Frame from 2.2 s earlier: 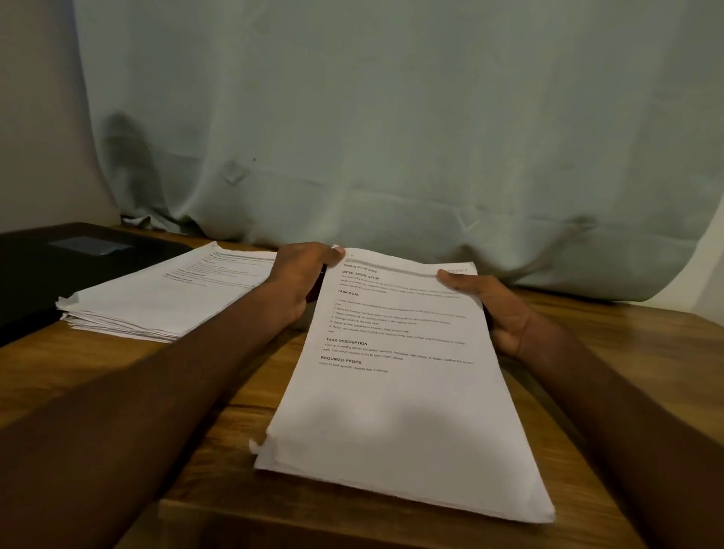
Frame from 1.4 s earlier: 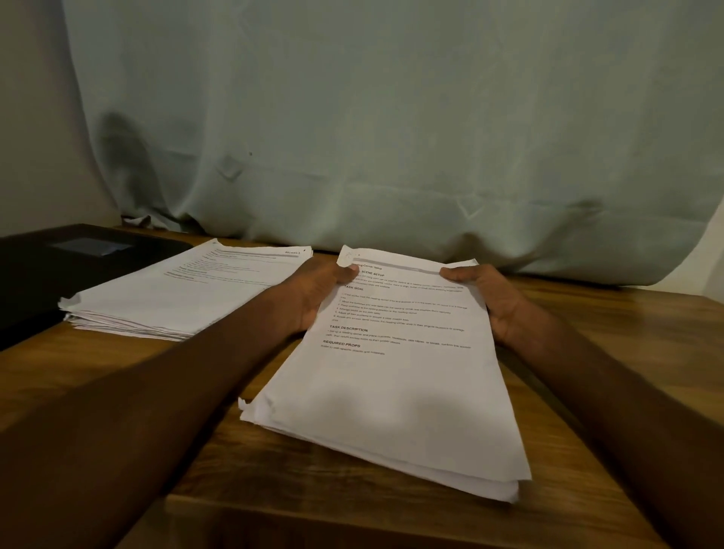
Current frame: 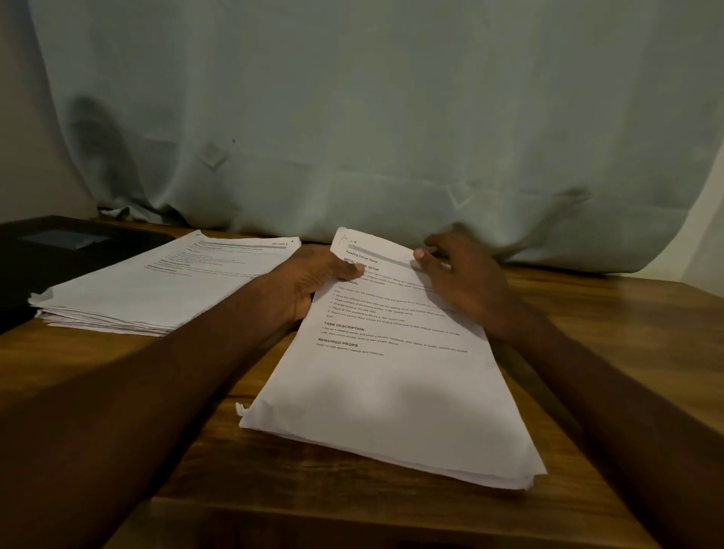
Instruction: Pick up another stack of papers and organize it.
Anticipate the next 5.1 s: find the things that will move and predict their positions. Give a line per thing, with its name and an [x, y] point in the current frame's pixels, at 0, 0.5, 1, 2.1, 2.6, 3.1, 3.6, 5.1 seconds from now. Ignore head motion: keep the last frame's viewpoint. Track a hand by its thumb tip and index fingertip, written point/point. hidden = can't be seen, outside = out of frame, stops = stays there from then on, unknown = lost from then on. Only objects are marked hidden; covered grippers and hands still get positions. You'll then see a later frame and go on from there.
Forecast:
thin packet of printed papers: [396, 340] [392, 344] [380, 281] [397, 192] [397, 198] [407, 214] [425, 263] [394, 314]
left hand: [361, 277]/[364, 268] [365, 274]/[370, 261] [326, 224]/[325, 206] [366, 240]/[357, 217] [364, 252]/[347, 228] [364, 276]/[360, 246] [369, 302]/[383, 282] [331, 243]/[341, 256]
right hand: [417, 250]/[420, 256] [418, 257]/[418, 279] [416, 262]/[403, 261] [415, 239]/[424, 222] [406, 260]/[424, 246] [421, 260]/[421, 246] [455, 245]/[450, 229] [440, 249]/[431, 256]

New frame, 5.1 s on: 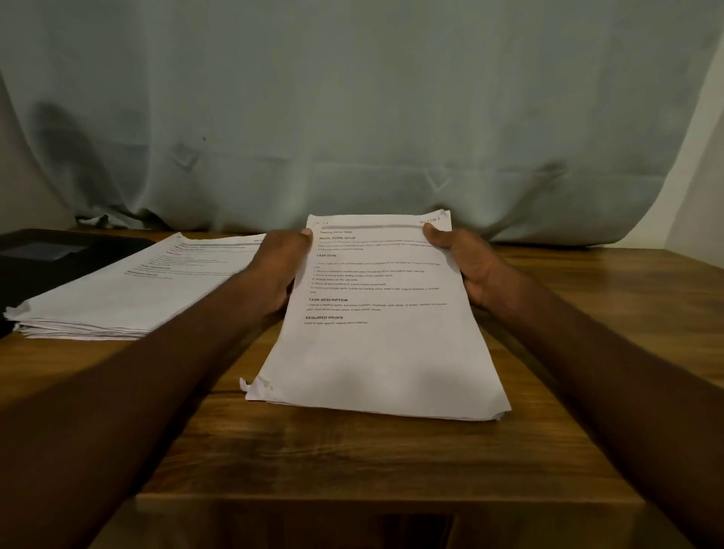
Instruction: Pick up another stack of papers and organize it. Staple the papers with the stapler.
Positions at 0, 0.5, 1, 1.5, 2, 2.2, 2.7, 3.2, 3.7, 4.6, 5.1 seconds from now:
thin packet of printed papers: [379, 300] [370, 312] [376, 324] [398, 339] [408, 359] [408, 360] [405, 358] [405, 357] [406, 353] [410, 356] [413, 356]
small blue and silver stapler: hidden [495, 286] [503, 285] [444, 222] [408, 247] [410, 249] [420, 222] [389, 246] [412, 239] [416, 252] [404, 259]
left hand: [310, 234]/[322, 247] [311, 241]/[317, 249] [325, 243]/[333, 254] [353, 250]/[351, 260] [368, 265]/[364, 270] [369, 269]/[364, 272] [368, 269]/[364, 274] [365, 269]/[361, 274] [367, 265]/[362, 272] [375, 264]/[370, 266] [378, 264]/[374, 266]
right hand: [420, 232]/[413, 240] [445, 229]/[461, 252] [477, 283]/[497, 272] [439, 221]/[433, 211] [408, 239]/[401, 255] [400, 250]/[393, 257] [404, 237]/[401, 217] [390, 263]/[375, 253] [393, 237]/[401, 247] [402, 271]/[394, 241] [387, 280]/[384, 254]

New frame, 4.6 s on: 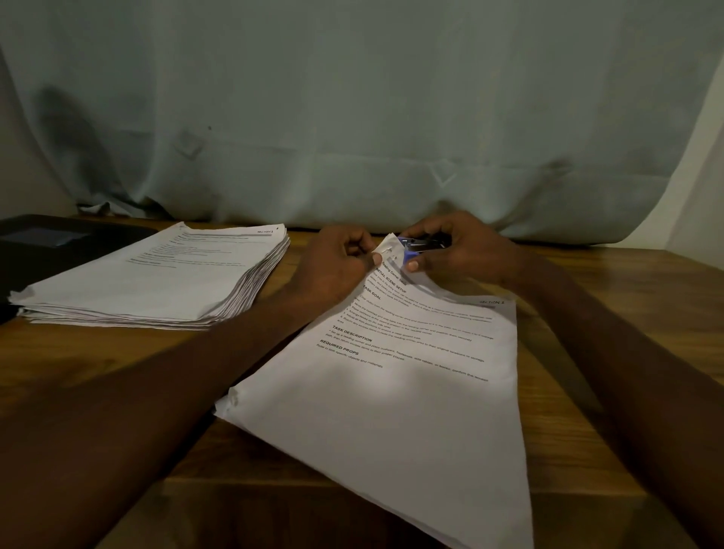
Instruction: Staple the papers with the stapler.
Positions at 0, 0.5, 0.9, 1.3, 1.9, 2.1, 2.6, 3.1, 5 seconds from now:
thin packet of printed papers: [413, 351] [415, 351] [415, 354] [416, 352] [394, 349] [389, 350] [381, 327] [362, 267] [407, 242]
small blue and silver stapler: [421, 247] [409, 254] [410, 255] [405, 249] [445, 255] [449, 264] [477, 274] stops
left hand: [380, 258]/[375, 260] [383, 258]/[379, 260] [384, 259]/[378, 263] [380, 257]/[373, 264] [367, 249]/[357, 255] [359, 252]/[354, 255] [340, 215]/[341, 223] [289, 186]/[296, 201] [360, 242]/[352, 240]
right hand: [406, 266]/[399, 235] [391, 274]/[389, 249] [393, 275]/[389, 248] [387, 266]/[386, 247] [427, 263]/[439, 254] [432, 274]/[445, 261] [444, 214]/[453, 214] [400, 234]/[388, 229] [437, 262]/[434, 259]

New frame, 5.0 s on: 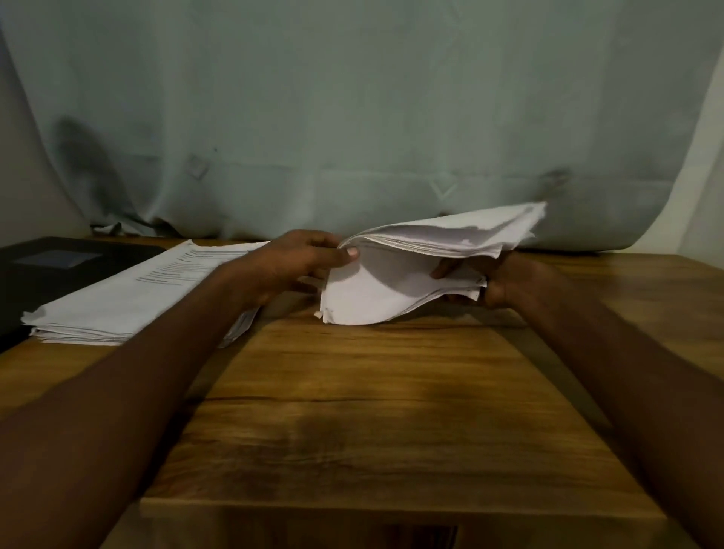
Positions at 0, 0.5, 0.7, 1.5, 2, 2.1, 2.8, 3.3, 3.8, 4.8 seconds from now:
thin packet of printed papers: [407, 255] [372, 224] [367, 209] [367, 188] [371, 193] [372, 194] [340, 239] [172, 255] [169, 281] [197, 283]
thick stack of printed papers: [153, 290] [153, 290] [153, 290] [153, 290] [153, 290] [153, 290] [153, 290] [153, 290] [153, 290] [187, 337]
left hand: [360, 257]/[352, 255] [327, 234]/[329, 231] [326, 218]/[331, 212] [334, 215]/[326, 199] [337, 228]/[331, 216] [337, 228]/[330, 217] [287, 242]/[284, 239] [96, 258]/[78, 254] [82, 271]/[82, 262] [137, 289]/[126, 287]
right hand: [438, 273]/[435, 271] [407, 256]/[395, 242] [407, 234]/[406, 219] [391, 233]/[398, 209] [393, 243]/[405, 219] [394, 244]/[404, 220] [363, 265]/[364, 249] [220, 271]/[227, 259] [215, 267]/[233, 265] [234, 292]/[242, 281]

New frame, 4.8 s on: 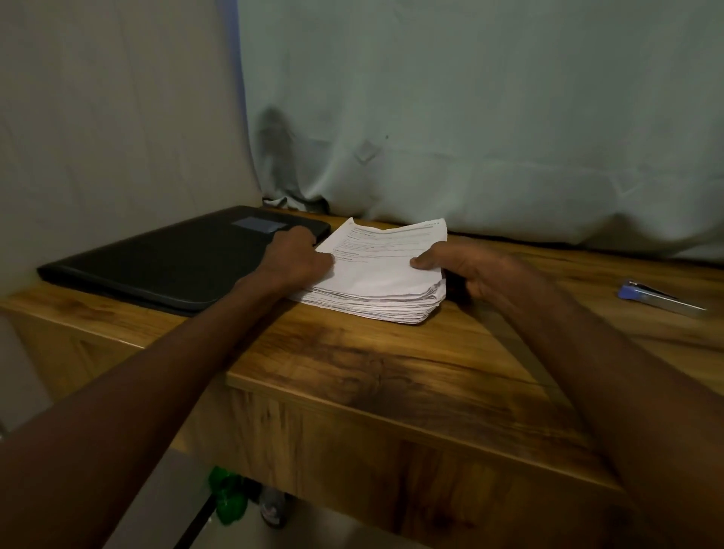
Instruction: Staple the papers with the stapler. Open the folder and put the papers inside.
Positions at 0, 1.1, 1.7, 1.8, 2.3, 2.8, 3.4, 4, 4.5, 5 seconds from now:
thin packet of printed papers: [377, 258] [567, 286] [575, 288] [576, 289] [558, 287] stops
thick stack of printed papers: [371, 303] [590, 345] [593, 351] [596, 353] [571, 349] stops
small blue and silver stapler: [657, 298] [657, 298] outside outside outside stops
black zip folder: [187, 256] [187, 256] [187, 256] [187, 256] [187, 256] [236, 261] [319, 272] [356, 274] [345, 278] [297, 268]
left hand: [331, 257]/[320, 254] [493, 277]/[504, 274] [507, 276]/[500, 275] [509, 278]/[499, 280] [416, 257]/[403, 239] [142, 265]/[141, 260] [278, 292]/[256, 277] [315, 298]/[301, 267] [250, 236]/[264, 243] [153, 236]/[179, 259]
right hand: [411, 271]/[411, 261] [676, 288]/[670, 275] outside outside [684, 281]/[690, 252] [214, 266]/[218, 251] [341, 274]/[362, 260] [402, 260]/[424, 254] [376, 100]/[371, 112] [326, 278]/[342, 270]

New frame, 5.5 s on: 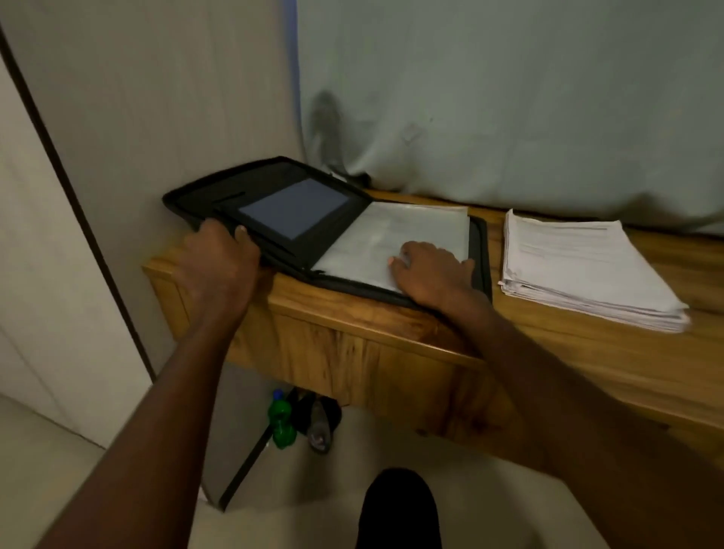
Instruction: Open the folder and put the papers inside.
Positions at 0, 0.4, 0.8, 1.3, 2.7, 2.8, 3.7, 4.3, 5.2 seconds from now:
thin packet of printed papers: [577, 260] [577, 260] [566, 259] [562, 263] [578, 198] [581, 196] [588, 193] [580, 177] [473, 132]
black zip folder: [345, 238] [337, 238] [337, 238] [337, 238] [337, 238] [337, 238] [337, 238] [337, 238] [333, 273]
left hand: [237, 224]/[227, 249] [444, 217]/[435, 231] [527, 212]/[504, 210] [520, 215]/[506, 218] [542, 193]/[541, 182] [548, 196]/[551, 184] [543, 175]/[544, 181] [446, 203]/[425, 211] [397, 212]/[399, 210]
right hand: [392, 255]/[403, 250] [494, 217]/[490, 220] [609, 236]/[601, 230] [607, 253]/[591, 247] [617, 218]/[608, 215] [617, 214]/[611, 212] [617, 209]/[605, 209] [605, 196]/[595, 196] [480, 157]/[472, 166]

